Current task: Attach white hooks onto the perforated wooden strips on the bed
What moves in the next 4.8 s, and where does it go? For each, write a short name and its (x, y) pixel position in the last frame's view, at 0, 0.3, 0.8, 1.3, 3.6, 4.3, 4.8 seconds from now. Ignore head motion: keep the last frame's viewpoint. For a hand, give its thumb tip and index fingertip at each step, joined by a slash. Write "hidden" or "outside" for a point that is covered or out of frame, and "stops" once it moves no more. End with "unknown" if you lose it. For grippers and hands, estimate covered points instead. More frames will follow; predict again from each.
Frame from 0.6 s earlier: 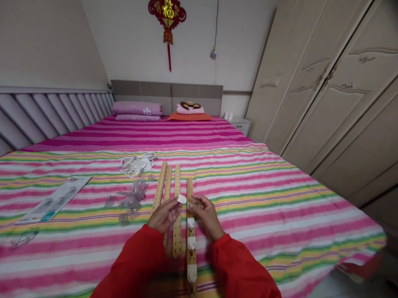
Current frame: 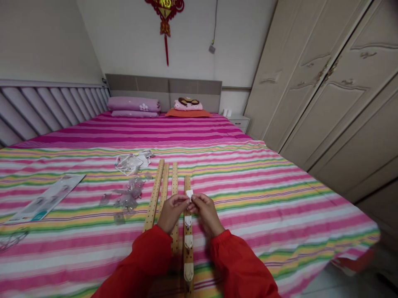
white adhesive hook: (190, 195) (190, 195) (190, 186) (188, 191) stops
white adhesive hook: hidden hidden hidden hidden hidden (128, 179) (140, 183)
left hand: (191, 199)/(189, 199) (193, 199)/(188, 198) (190, 187)/(186, 188) (188, 191)/(186, 189) (160, 183)/(161, 182) (130, 181)/(126, 181) (139, 187)/(140, 186)
right hand: (193, 195)/(191, 198) (192, 196)/(192, 199) (190, 186)/(192, 189) (189, 191)/(191, 191) (189, 186)/(193, 196) (191, 184)/(194, 195) (194, 187)/(196, 194)

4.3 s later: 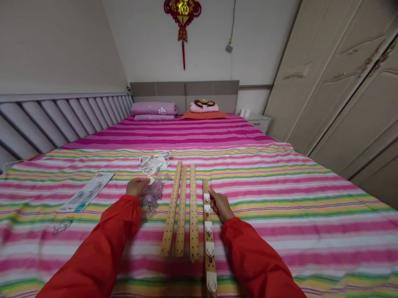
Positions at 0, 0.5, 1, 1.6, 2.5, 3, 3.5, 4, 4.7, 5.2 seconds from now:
white adhesive hook: (151, 180) (163, 184) (202, 198) (208, 184) (206, 186) stops
left hand: (153, 181)/(150, 181) (161, 188)/(162, 187) (201, 199)/(202, 200) (209, 183)/(206, 182) (202, 186)/(206, 185) (204, 186)/(208, 189) (204, 188)/(207, 192) (203, 191)/(207, 189) (154, 189)/(158, 186) (153, 189)/(153, 186)
right hand: (211, 188)/(214, 199) (214, 191)/(216, 198) (204, 196)/(201, 196) (210, 181)/(211, 182) (208, 184)/(210, 185) (208, 185)/(210, 186) unknown

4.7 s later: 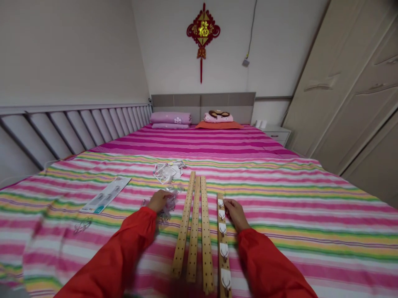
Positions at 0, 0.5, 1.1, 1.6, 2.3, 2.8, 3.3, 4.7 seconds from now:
clear adhesive hook: hidden hidden hidden hidden hidden (214, 198) (224, 189) (220, 193)
left hand: (168, 198)/(171, 195) (166, 197)/(166, 194) (161, 203)/(164, 200) (176, 192)/(178, 192) (176, 184)/(177, 186) (208, 196)/(211, 196) (222, 185)/(222, 181) (215, 194)/(216, 185)
right hand: (224, 200)/(223, 202) (223, 199)/(223, 202) (224, 199)/(223, 202) (225, 200)/(224, 204) (228, 198)/(226, 203) (227, 198)/(224, 200) (229, 188)/(230, 190) (223, 195)/(225, 193)

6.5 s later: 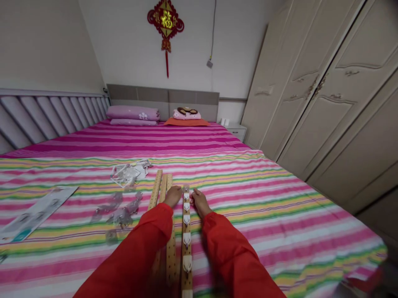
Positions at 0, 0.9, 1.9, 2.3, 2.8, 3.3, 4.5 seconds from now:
perforated wooden strip with white hooks: (187, 246) (186, 249) (227, 230) (251, 222) (248, 221) stops
perforated wooden strip: (169, 184) (169, 184) (169, 184) (169, 184) (169, 184) (169, 184) (189, 229)
white adhesive hook: (187, 219) (186, 223) (221, 207) (244, 202) (241, 202) stops
white adhesive hook: (187, 207) (186, 214) (218, 195) (241, 192) (237, 194) stops
white adhesive hook: (187, 196) (185, 204) (215, 185) (237, 184) (234, 185) stops
clear adhesive hook: (187, 189) (186, 191) (211, 174) (234, 176) (232, 178) stops
right hand: (191, 193)/(191, 188) outside outside/(241, 285) (271, 274)/(261, 260) (272, 279)/(265, 268) (183, 290)/(179, 292) (197, 291)/outside

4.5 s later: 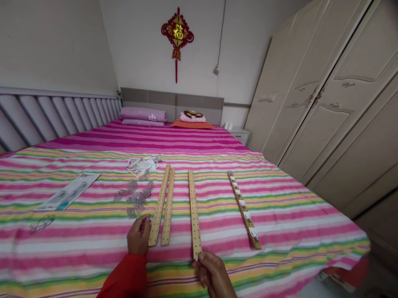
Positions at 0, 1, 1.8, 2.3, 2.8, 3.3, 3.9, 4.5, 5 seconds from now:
clear adhesive hook: hidden (130, 213) (171, 240) (192, 255) (193, 254) (197, 231) (199, 243) stops
left hand: (148, 219)/(149, 216) (128, 219)/(126, 217) (162, 239)/(163, 239) (184, 254)/(188, 258) (188, 247)/(187, 235) (197, 227)/(193, 225) (199, 238)/(193, 237) (196, 237)/(191, 236) (198, 228)/(192, 236)
right hand: (200, 251)/(196, 259) (207, 248)/(208, 257) (198, 240)/(191, 249) (197, 257)/(193, 252) (198, 252)/(196, 250) (200, 228)/(200, 229) (202, 240)/(201, 241) (201, 241)/(201, 247) (200, 245)/(199, 253)

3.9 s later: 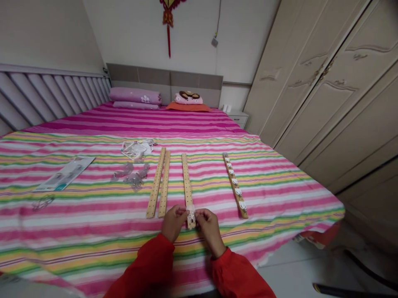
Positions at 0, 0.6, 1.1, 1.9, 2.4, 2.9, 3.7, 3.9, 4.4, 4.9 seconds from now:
clear adhesive hook: (192, 215) (191, 218) (192, 217) (186, 209) (184, 209) (184, 209) (184, 209) (184, 209) (184, 209) hidden
clear adhesive hook: hidden hidden hidden hidden hidden hidden (131, 178) (133, 179) (155, 183) (182, 198)
left hand: (192, 211)/(187, 211) (189, 210)/(185, 210) (191, 203)/(186, 210) (190, 195)/(183, 203) (165, 193)/(165, 192) (139, 185)/(143, 182) (138, 178)/(138, 177) (132, 176)/(132, 176) (150, 186)/(149, 184) (182, 205)/(180, 201)
right hand: (194, 213)/(194, 214) (193, 214)/(194, 218) (192, 216)/(192, 223) (188, 211)/(188, 216) (186, 211)/(184, 214) (198, 207)/(196, 212) (197, 208)/(196, 212) (196, 206)/(195, 211) (189, 204)/(188, 206) (186, 201)/(185, 202)

